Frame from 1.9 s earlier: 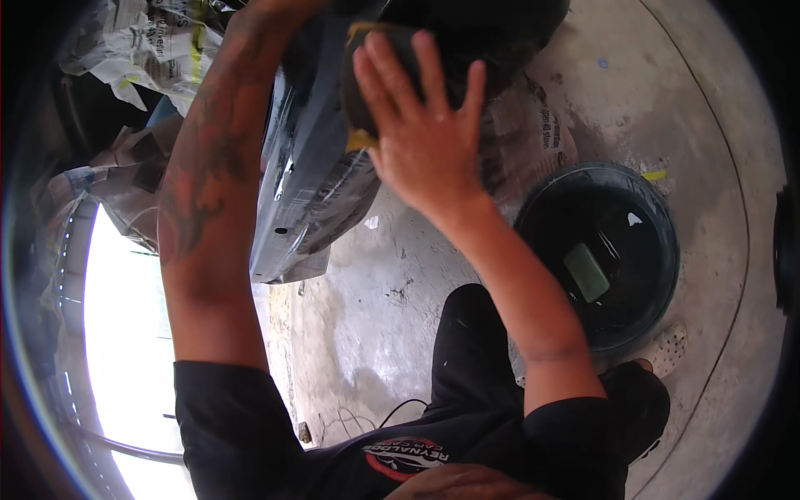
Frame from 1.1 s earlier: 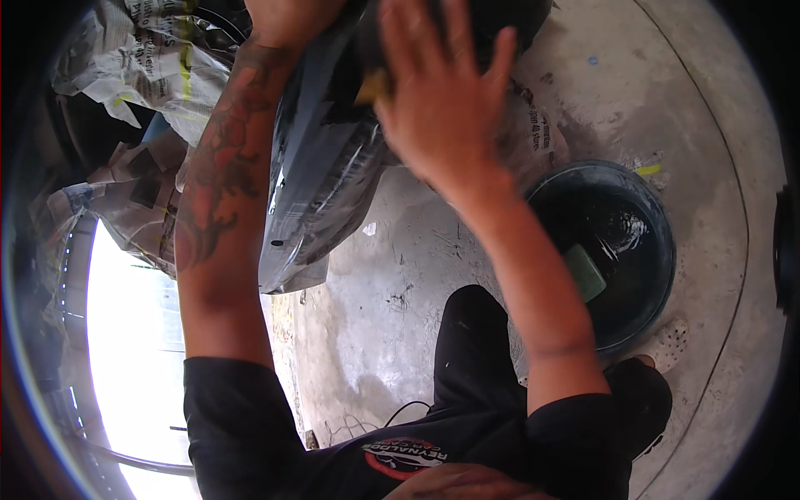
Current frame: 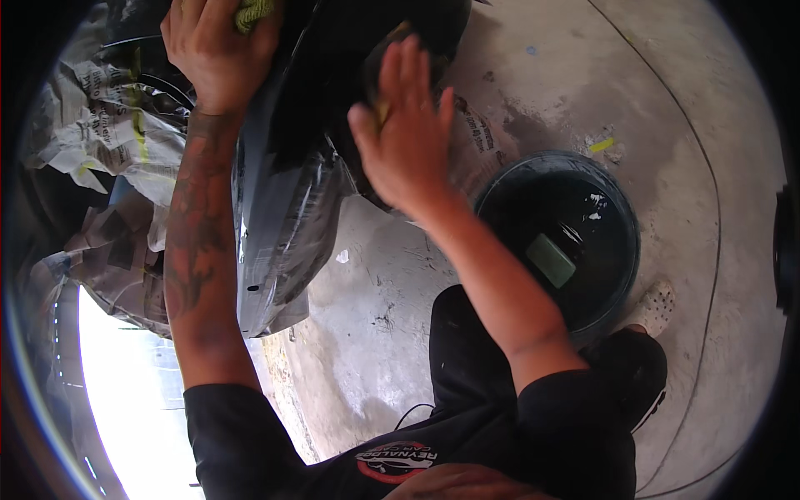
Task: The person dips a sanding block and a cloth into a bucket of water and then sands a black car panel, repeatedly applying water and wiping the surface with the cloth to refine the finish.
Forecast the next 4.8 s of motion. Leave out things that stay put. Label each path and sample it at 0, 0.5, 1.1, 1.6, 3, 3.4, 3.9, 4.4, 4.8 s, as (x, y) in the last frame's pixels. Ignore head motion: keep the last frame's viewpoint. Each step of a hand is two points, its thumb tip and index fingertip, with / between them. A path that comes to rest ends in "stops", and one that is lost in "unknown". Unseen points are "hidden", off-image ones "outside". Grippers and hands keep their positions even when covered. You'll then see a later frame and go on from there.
gray sandpaper on yellow sanding pad: (392, 72) (486, 4) (572, 10) (640, 62) outside outside outside outside outside
yellow-green cloth: (254, 12) (266, 2) outside (288, 11) outside outside outside outside outside
left hand: outside outside (322, 18)/outside (318, 28)/outside outside outside outside outside outside
right hand: (353, 106)/(397, 44) (455, 8)/outside outside (639, 56)/(635, 58) outside outside outside outside outside

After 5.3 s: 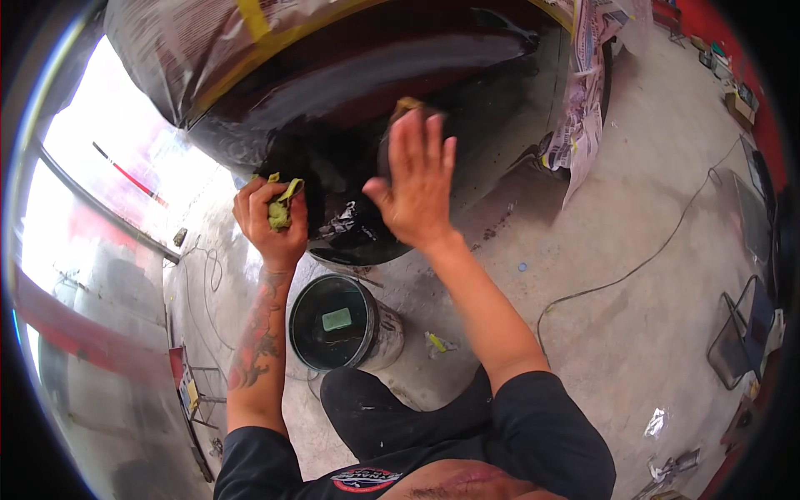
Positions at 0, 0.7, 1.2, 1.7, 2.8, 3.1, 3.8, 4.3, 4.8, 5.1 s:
gray sandpaper on yellow sanding pad: (408, 137) (536, 87) (506, 131) (427, 190) (474, 180) (487, 158) (525, 118) (519, 106) (511, 92) (484, 94)
yellow-green cloth: (280, 204) (278, 200) (317, 203) (402, 151) (298, 216) (301, 218) (305, 220) (308, 216) (312, 214) (310, 221)
left hand: (298, 187)/(281, 183) (295, 188)/(280, 179) (331, 197)/(327, 192) (429, 161)/(438, 155) (307, 219)/(309, 196) (308, 222)/(307, 197) (317, 223)/(312, 202) stops
right hand: (361, 181)/(396, 118) (515, 83)/(543, 72) (487, 120)/(518, 117) (374, 205)/(428, 179) (448, 181)/(489, 164) (462, 157)/(498, 140) (517, 104)/(539, 96) (449, 108)/(483, 77) (491, 81)/(521, 59) (446, 117)/(485, 75)

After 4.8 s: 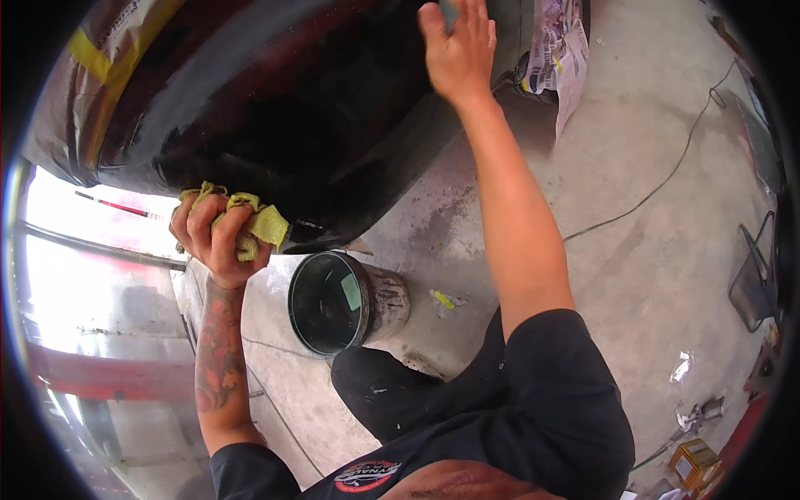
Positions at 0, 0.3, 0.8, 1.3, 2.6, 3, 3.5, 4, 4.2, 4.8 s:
gray sandpaper on yellow sanding pad: (452, 12) (415, 22) (489, 25) hidden hidden (435, 123) (432, 128) (448, 127) (497, 83) (503, 76)
yellow-green cloth: (246, 221) (248, 228) (250, 227) (251, 225) (245, 232) (244, 231) (239, 230) stops
left hand: (264, 217)/(247, 205) (260, 220)/(245, 208) (265, 221)/(247, 208) (264, 221)/(247, 207) (259, 229)/(244, 212) (255, 227)/(240, 213) (253, 229)/(237, 209) (250, 234)/(229, 209) (252, 232)/(228, 205) (260, 242)/(225, 205)
right hand: (421, 4)/outside (373, 63)/outside (462, 20)/outside outside outside (415, 122)/(453, 86) (404, 138)/(447, 102) (426, 126)/(464, 101) (482, 68)/(505, 65) (486, 70)/(496, 59)

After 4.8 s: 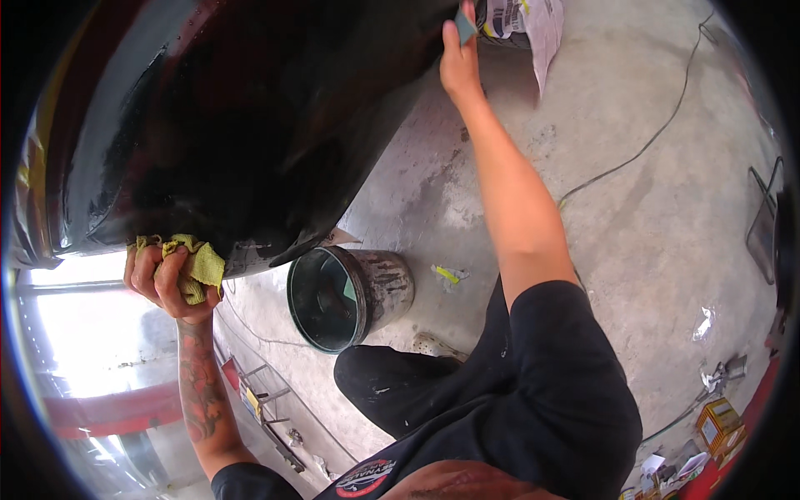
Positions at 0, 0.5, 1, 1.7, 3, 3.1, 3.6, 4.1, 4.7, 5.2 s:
gray sandpaper on yellow sanding pad: (465, 25) (466, 32) (383, 37) (294, 129) (242, 168) (224, 173) (203, 202) (196, 151) (182, 177) (210, 123)
yellow-green cloth: (190, 265) (198, 256) (197, 257) (170, 246) (185, 229) (185, 229) (185, 227) (187, 235) (183, 249) (178, 250)
left hand: (218, 269)/(176, 241) (220, 262)/(182, 233) (206, 246)/(189, 240) (175, 228)/(172, 238) (167, 218)/(173, 210) (168, 215)/(173, 209) (165, 216)/(170, 205) (165, 218)/(173, 208) (162, 231)/(172, 220) (159, 231)/(170, 220)
right hand: (443, 22)/(455, 7) (429, 27)/(460, 6) (334, 43)/outside (297, 196)/(245, 145) (271, 208)/(196, 192) (256, 211)/(184, 197) (231, 219)/(174, 214) (229, 206)/(159, 183) (215, 214)/(152, 166) (208, 188)/(179, 103)

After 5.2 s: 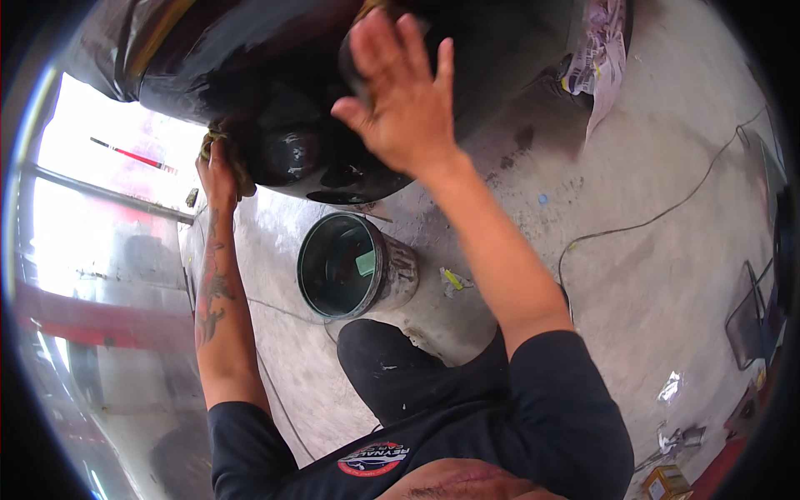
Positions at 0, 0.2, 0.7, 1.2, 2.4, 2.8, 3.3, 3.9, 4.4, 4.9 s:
gray sandpaper on yellow sanding pad: (372, 50) (449, 9) (295, 86) (340, 55) (357, 59) outside outside outside (457, 13) (490, 13)
yellow-green cloth: (229, 160) (235, 155) (238, 153) (232, 160) (235, 157) (236, 156) (241, 151) (242, 150) (234, 158) (231, 158)
right hand: (333, 101)/(358, 20) (402, 6)/outside (282, 129)/(271, 44) (353, 86)/outside (367, 65)/outside (504, 2)/outside (499, 12)/outside (386, 14)/outside (410, 27)/outside (455, 14)/outside

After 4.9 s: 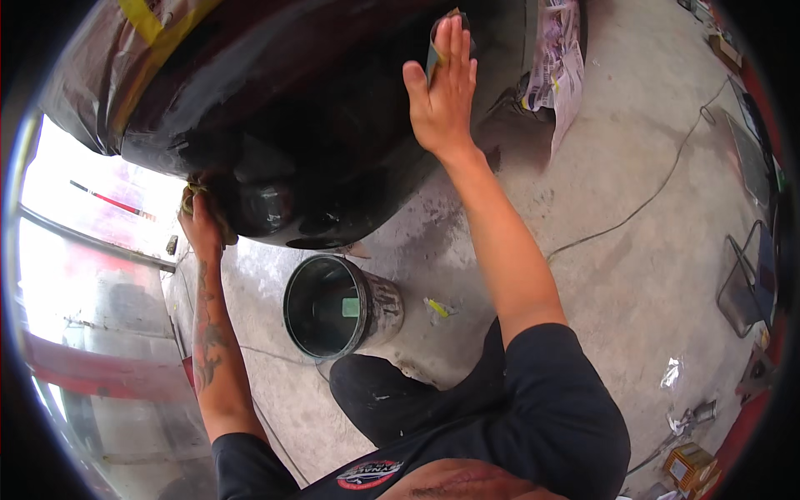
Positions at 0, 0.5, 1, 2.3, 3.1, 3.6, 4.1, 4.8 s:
gray sandpaper on yellow sanding pad: (444, 47) (405, 129) (399, 177) (480, 125) (489, 107) (519, 78) (404, 154) (341, 232)
yellow-green cloth: (210, 210) (211, 208) (207, 211) (201, 205) (199, 212) (207, 206) (206, 210) (307, 186)
left hand: (197, 190)/(206, 183) (197, 188)/(205, 181) (194, 189)/(205, 185) (190, 182)/(202, 175) (190, 188)/(200, 175) (192, 188)/(203, 176) (195, 186)/(201, 179) (301, 179)/(286, 179)
right hand: (411, 53)/(454, 12) (371, 139)/(421, 90) (365, 178)/(417, 140) (457, 120)/(487, 107) (479, 97)/(499, 89) (492, 74)/(513, 67) (362, 185)/(407, 133) (313, 253)/(328, 205)

